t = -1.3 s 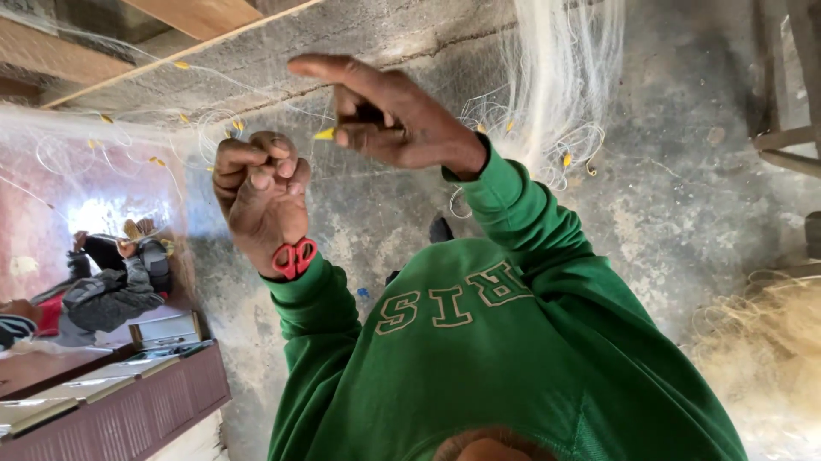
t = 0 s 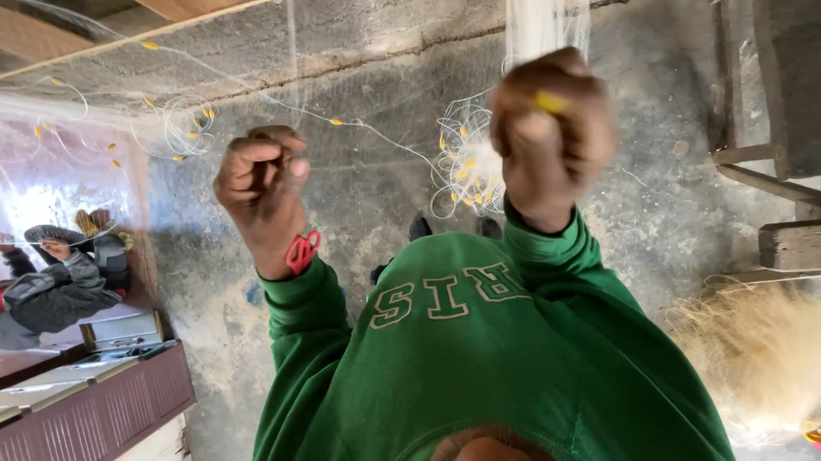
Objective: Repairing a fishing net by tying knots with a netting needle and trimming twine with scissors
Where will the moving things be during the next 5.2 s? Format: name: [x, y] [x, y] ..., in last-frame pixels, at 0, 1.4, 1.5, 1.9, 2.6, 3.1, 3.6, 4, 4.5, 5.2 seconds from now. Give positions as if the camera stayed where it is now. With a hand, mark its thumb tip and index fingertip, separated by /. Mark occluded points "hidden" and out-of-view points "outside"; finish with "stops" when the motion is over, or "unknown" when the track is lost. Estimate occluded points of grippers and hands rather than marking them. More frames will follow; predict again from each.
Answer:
yellow netting needle: [549, 102] [295, 161] [313, 191] [404, 150] [351, 244] [344, 263] [330, 221] [317, 179] [296, 113] [458, 56]
red-handled scissors: [303, 254] [327, 244] [327, 239] [306, 236] [310, 242] [314, 241] [312, 234] [321, 234] [316, 224] [295, 233]
left hand: [303, 160]/[280, 163] [278, 151]/[308, 182] [305, 137]/[319, 163] [249, 141]/[260, 121] [250, 161]/[268, 141] [328, 148]/[314, 141] [232, 130]/[301, 128] [240, 130]/[314, 146] [269, 100]/[317, 142] [269, 122]/[291, 161]
right hand: [524, 116]/[506, 105] [300, 155]/[297, 143] [311, 168]/[312, 164] [400, 162]/[392, 141] [357, 233]/[331, 230] [345, 256]/[322, 244] [362, 196]/[339, 186] [360, 129]/[286, 92] [296, 122]/[320, 114] [447, 70]/[450, 66]

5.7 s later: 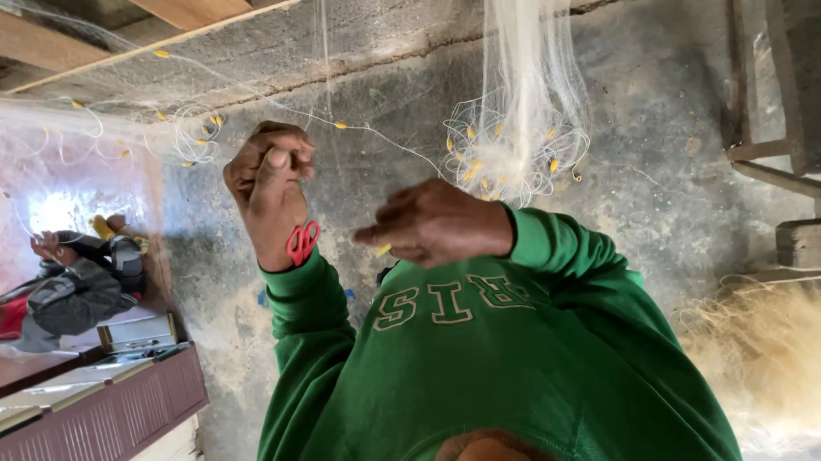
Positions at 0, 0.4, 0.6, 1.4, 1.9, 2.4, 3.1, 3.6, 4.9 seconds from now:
yellow netting needle: [384, 248] [366, 194] [379, 211] [306, 156] [520, 178] [428, 387] [477, 278] [514, 197] hidden
red-handled scissors: [303, 243] [287, 273] [286, 271] [301, 283] [304, 264] [305, 243] [307, 261] stops
left hand: [278, 147]/[298, 154] [247, 192]/[257, 163] [265, 181]/[251, 163] [294, 199]/[261, 178] [301, 171]/[282, 159] [320, 146]/[282, 148] [242, 193]/[290, 138] [303, 153]/[293, 145] [295, 195]/[280, 143]
right hand: [385, 240]/[364, 242] [342, 179]/[340, 174] [354, 186]/[365, 191] [325, 162]/[297, 136] [470, 128]/[487, 129] [456, 384]/[424, 361] [323, 150]/[285, 131] [444, 181]/[441, 188] [369, 236]/[344, 222]

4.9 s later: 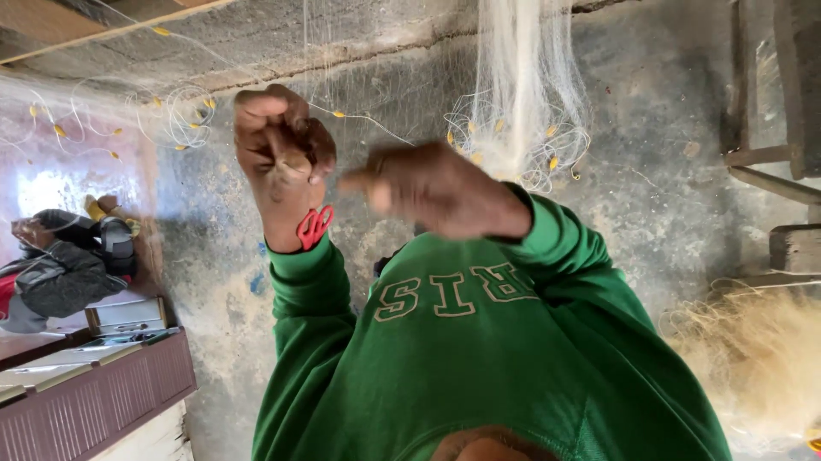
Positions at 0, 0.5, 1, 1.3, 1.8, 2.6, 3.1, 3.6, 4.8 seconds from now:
yellow netting needle: hidden [327, 140] [379, 201] [412, 148] [478, 164] [350, 132] [369, 154] [329, 80] hidden
red-handled scissors: [313, 228] [316, 239] [323, 234] [307, 233] [323, 229] [297, 242] [298, 242] [305, 251] [320, 227]
left hand: [300, 162]/[286, 108] [301, 174]/[298, 123] [291, 121]/[313, 127] [281, 124]/[286, 116] [336, 134]/[314, 118] [246, 173]/[221, 136] [239, 195]/[211, 143] [271, 214]/[231, 163] [323, 131]/[284, 132]
right hand: [376, 206]/[348, 194] [344, 127]/[354, 139] [375, 193]/[378, 195] [409, 160]/[400, 144] [409, 212]/[373, 194] [339, 138]/[337, 130] [351, 162]/[360, 153] [348, 78]/[336, 68] [318, 370]/[309, 372]

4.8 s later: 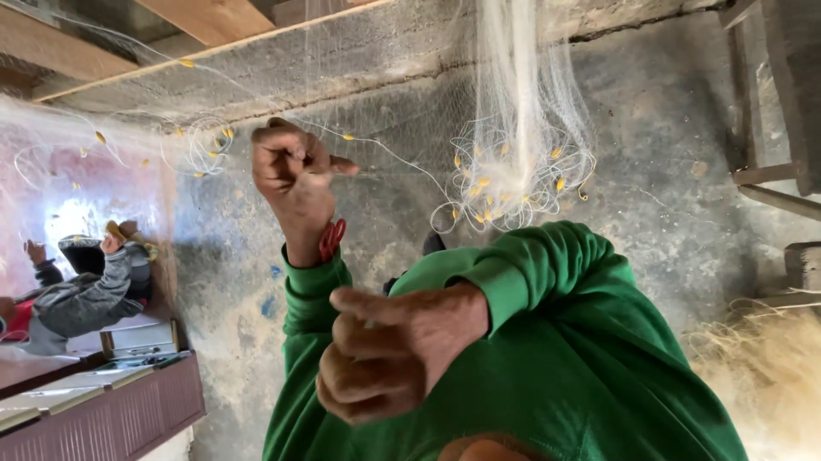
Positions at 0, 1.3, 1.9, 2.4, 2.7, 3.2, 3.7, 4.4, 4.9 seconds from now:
yellow netting needle: hidden [345, 142] [614, 318] [367, 147] [337, 131] [345, 158] [417, 305] hidden hidden
red-handled scissors: [331, 241] [346, 243] [334, 237] [331, 237] [338, 243] [336, 234] [337, 213] [337, 218] [346, 220]
left hand: [335, 153]/[300, 153] [306, 150]/[318, 158] [333, 144]/[333, 150] [270, 149]/[322, 158] [291, 155]/[340, 155] [322, 121]/[334, 159] [339, 109]/[321, 144] [276, 120]/[341, 134] [296, 119]/[341, 145]
right hand: [327, 372]/[319, 373] [340, 146]/[341, 136] [546, 331]/[550, 331] [383, 156]/[370, 147] [356, 131]/[361, 134] [338, 148]/[336, 137] [441, 259]/[416, 279] [437, 193]/[425, 217] [375, 115]/[328, 86]

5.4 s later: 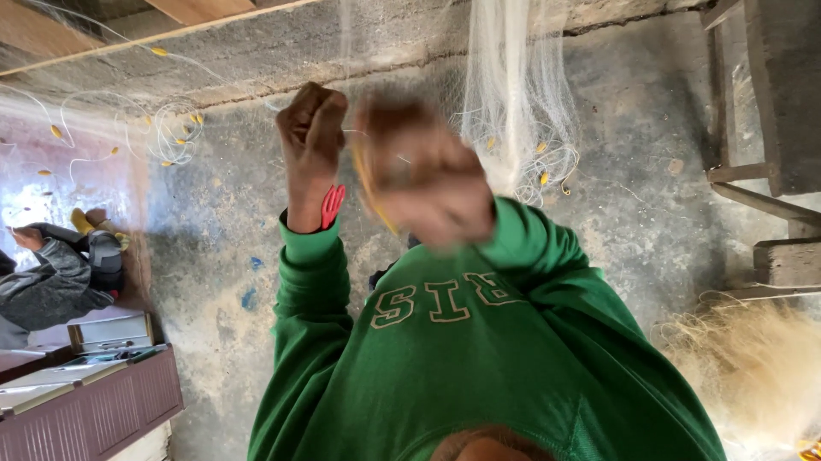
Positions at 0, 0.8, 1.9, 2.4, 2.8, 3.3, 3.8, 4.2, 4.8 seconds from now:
yellow netting needle: [371, 190] hidden [334, 351] [290, 171] [259, 169] stops
red-handled scissors: [332, 206] [329, 215] [322, 215] [311, 228] [302, 231] [302, 229] [298, 224] [294, 219] [313, 200]
left hand: [340, 104]/[340, 128] [270, 107]/[332, 131] [329, 128]/[314, 125] [204, 187]/[261, 141] [219, 168]/[262, 161] [214, 163]/[262, 169] [203, 162]/[251, 171] [208, 155]/[248, 162] [201, 149]/[240, 162]
right hand: [367, 187]/[371, 185] [363, 116]/[321, 80] [338, 338]/[324, 346] [317, 187]/[313, 186] [314, 273]/[294, 272] [298, 272]/[289, 267] [307, 248]/[286, 244] [313, 247]/[282, 241] [320, 224]/[300, 213]

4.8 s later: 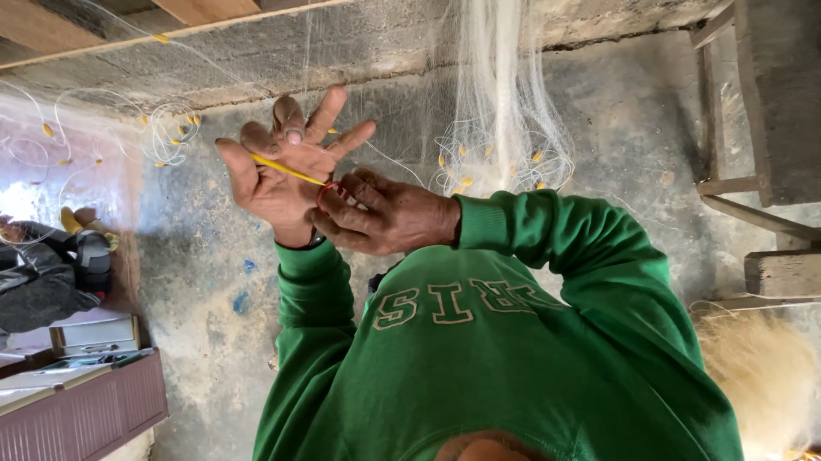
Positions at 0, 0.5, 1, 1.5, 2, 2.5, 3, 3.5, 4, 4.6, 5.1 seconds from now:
yellow netting needle: [277, 166] [271, 159] [278, 166] [263, 168] [268, 167] [273, 171] [272, 171] [267, 170] [264, 149] [291, 155] [271, 155]
red-handled scissors: [328, 199] [334, 204] [336, 218] [418, 104] [381, 97] [378, 96] [379, 94] [411, 93] [338, 199] [322, 212] [306, 224]
left hand: [225, 143]/[267, 156] [219, 138]/[262, 152] [226, 147]/[273, 160] [210, 148]/[255, 159] [218, 149]/[263, 157] [224, 153]/[270, 160] [225, 153]/[271, 162] [211, 147]/[261, 157] [215, 122]/[259, 137] [242, 127]/[285, 139] [212, 122]/[256, 131]
right hand: [334, 223]/[315, 211] [352, 205]/[320, 197] [384, 208]/[337, 198] [425, 112]/[428, 89] [399, 100]/[392, 67] [408, 99]/[392, 68] [409, 93]/[395, 70] [417, 127]/[417, 85] [360, 181]/[339, 182] [319, 251]/[306, 241] [355, 311]/[321, 322]

